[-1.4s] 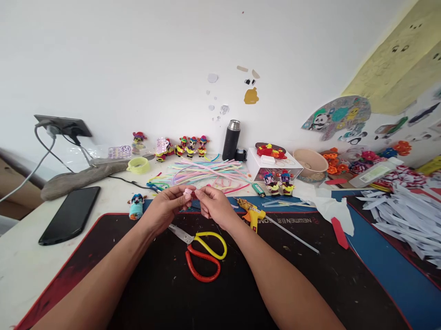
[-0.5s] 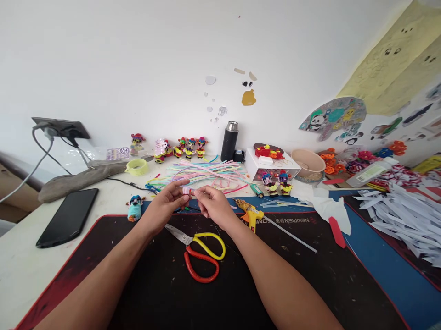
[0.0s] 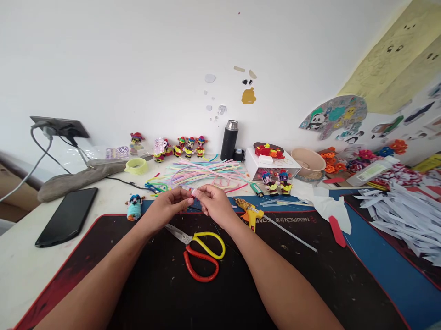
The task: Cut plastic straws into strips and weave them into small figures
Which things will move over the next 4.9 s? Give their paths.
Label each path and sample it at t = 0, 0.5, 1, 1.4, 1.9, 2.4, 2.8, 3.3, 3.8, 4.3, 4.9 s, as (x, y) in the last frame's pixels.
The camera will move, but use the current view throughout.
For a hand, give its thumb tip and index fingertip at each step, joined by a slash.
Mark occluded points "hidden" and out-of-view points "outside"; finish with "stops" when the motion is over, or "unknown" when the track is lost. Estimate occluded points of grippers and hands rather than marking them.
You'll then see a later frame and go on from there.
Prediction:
small pink woven figure piece: (192, 193) (189, 192) (179, 189) (182, 190) (184, 189) (185, 187) (182, 186) (184, 188) (182, 191) (191, 192) (190, 194)
magenta craft strip: hidden hidden (218, 204) (218, 204) (218, 204) (218, 204) (218, 204) (208, 218) (213, 225) (221, 227) (223, 231)
left hand: (196, 200)/(194, 199) (189, 188)/(186, 195) (183, 184)/(182, 191) (185, 187)/(185, 189) (185, 188)/(187, 191) (186, 188)/(187, 193) (183, 186)/(185, 191) (185, 190)/(187, 189) (186, 190)/(186, 190) (193, 192)/(192, 195) (194, 193)/(189, 198)
right hand: (194, 190)/(195, 195) (194, 190)/(195, 195) (216, 184)/(214, 186) (220, 190)/(221, 191) (219, 188)/(219, 189) (223, 193)/(220, 191) (217, 188)/(216, 187) (192, 201)/(195, 202) (184, 196)/(188, 198) (192, 194)/(195, 198) (189, 198)/(194, 202)

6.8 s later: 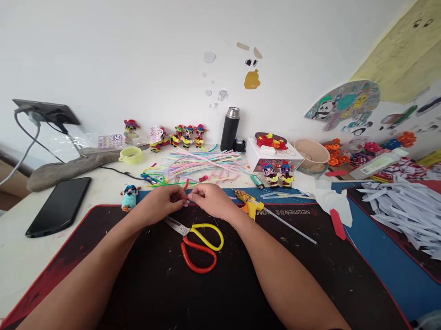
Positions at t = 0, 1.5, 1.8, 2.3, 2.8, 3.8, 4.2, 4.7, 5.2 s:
small pink woven figure piece: (186, 203) (184, 198) (187, 200) (186, 205) (184, 200) (182, 200) (184, 205) (184, 194) (182, 195)
left hand: (185, 201)/(184, 202) (186, 197)/(179, 194) (187, 201)/(183, 196) (187, 206)/(181, 200) (187, 199)/(180, 195) (180, 202)/(178, 193) (185, 206)/(182, 199) (183, 193)/(178, 186) (180, 197)/(177, 188)

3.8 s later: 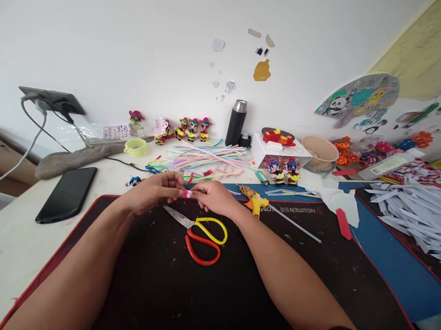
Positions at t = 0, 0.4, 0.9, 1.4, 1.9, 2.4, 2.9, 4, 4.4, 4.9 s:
left hand: (185, 195)/(183, 186) (189, 200)/(187, 192) (188, 186)/(183, 180) (185, 190)/(182, 181) (187, 203)/(186, 193) (186, 196)/(185, 188) (191, 195)/(189, 188) (184, 189)/(181, 180) (186, 189)/(181, 180) (188, 190)/(185, 181)
right hand: (190, 193)/(190, 200) (192, 195)/(191, 199) (190, 192)/(190, 197) (188, 193)/(193, 204) (191, 198)/(192, 206) (192, 194)/(193, 200) (194, 191)/(195, 197) (189, 191)/(192, 199) (191, 187)/(193, 197) (186, 192)/(185, 190)

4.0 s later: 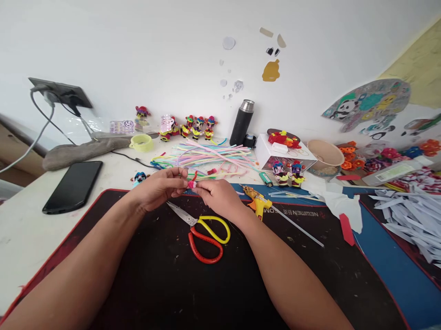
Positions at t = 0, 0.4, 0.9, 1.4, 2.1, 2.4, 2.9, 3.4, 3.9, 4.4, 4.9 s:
small pink woven figure piece: (192, 185) (191, 184) (194, 186) (192, 185) (197, 181) (198, 180) (195, 184) (200, 181) stops
left hand: (190, 186)/(187, 177) (191, 187)/(187, 177) (193, 188)/(190, 179) (189, 187)/(189, 179) (197, 183)/(193, 179) (199, 184)/(199, 179) (202, 184)/(195, 186) (202, 179)/(202, 179) (200, 181)/(201, 177) (197, 178)/(197, 174) (201, 178)/(201, 176)
right hand: (194, 188)/(196, 197) (196, 185)/(197, 195) (191, 190)/(190, 188) (190, 189)/(190, 186) (194, 183)/(195, 187) (196, 180)/(202, 194) (194, 183)/(201, 197) (198, 174)/(201, 189) (198, 176)/(200, 189) stops

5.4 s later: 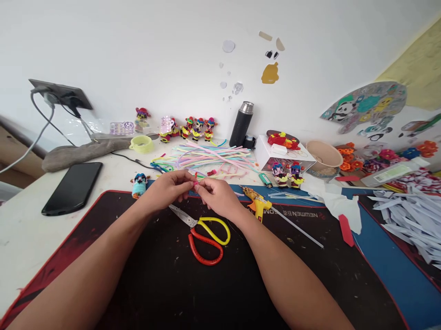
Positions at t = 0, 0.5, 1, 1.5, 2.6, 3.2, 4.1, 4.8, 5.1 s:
green craft strip: hidden hidden hidden (198, 184) (190, 182) (178, 177) (178, 177) (194, 176) (201, 176)
right hand: (195, 186)/(198, 197) (197, 185)/(199, 194) (196, 183)/(199, 192) (196, 183)/(198, 191) (195, 185)/(196, 196) (193, 187)/(194, 184) (198, 183)/(198, 188) (198, 183)/(202, 196) (199, 178)/(202, 193)

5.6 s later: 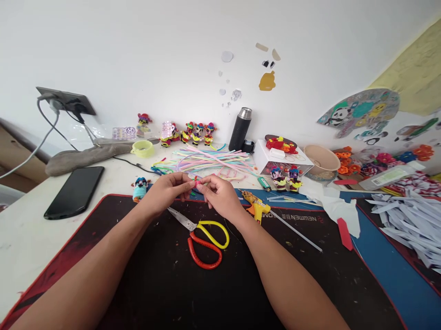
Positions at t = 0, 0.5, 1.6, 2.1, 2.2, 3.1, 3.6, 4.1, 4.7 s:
left hand: (202, 184)/(193, 189) (204, 190)/(193, 194) (201, 188)/(193, 192) (203, 185)/(197, 190) (202, 185)/(199, 185) (195, 189)/(200, 185) (199, 185)/(202, 183) (201, 187)/(202, 186) (202, 183)/(197, 189)

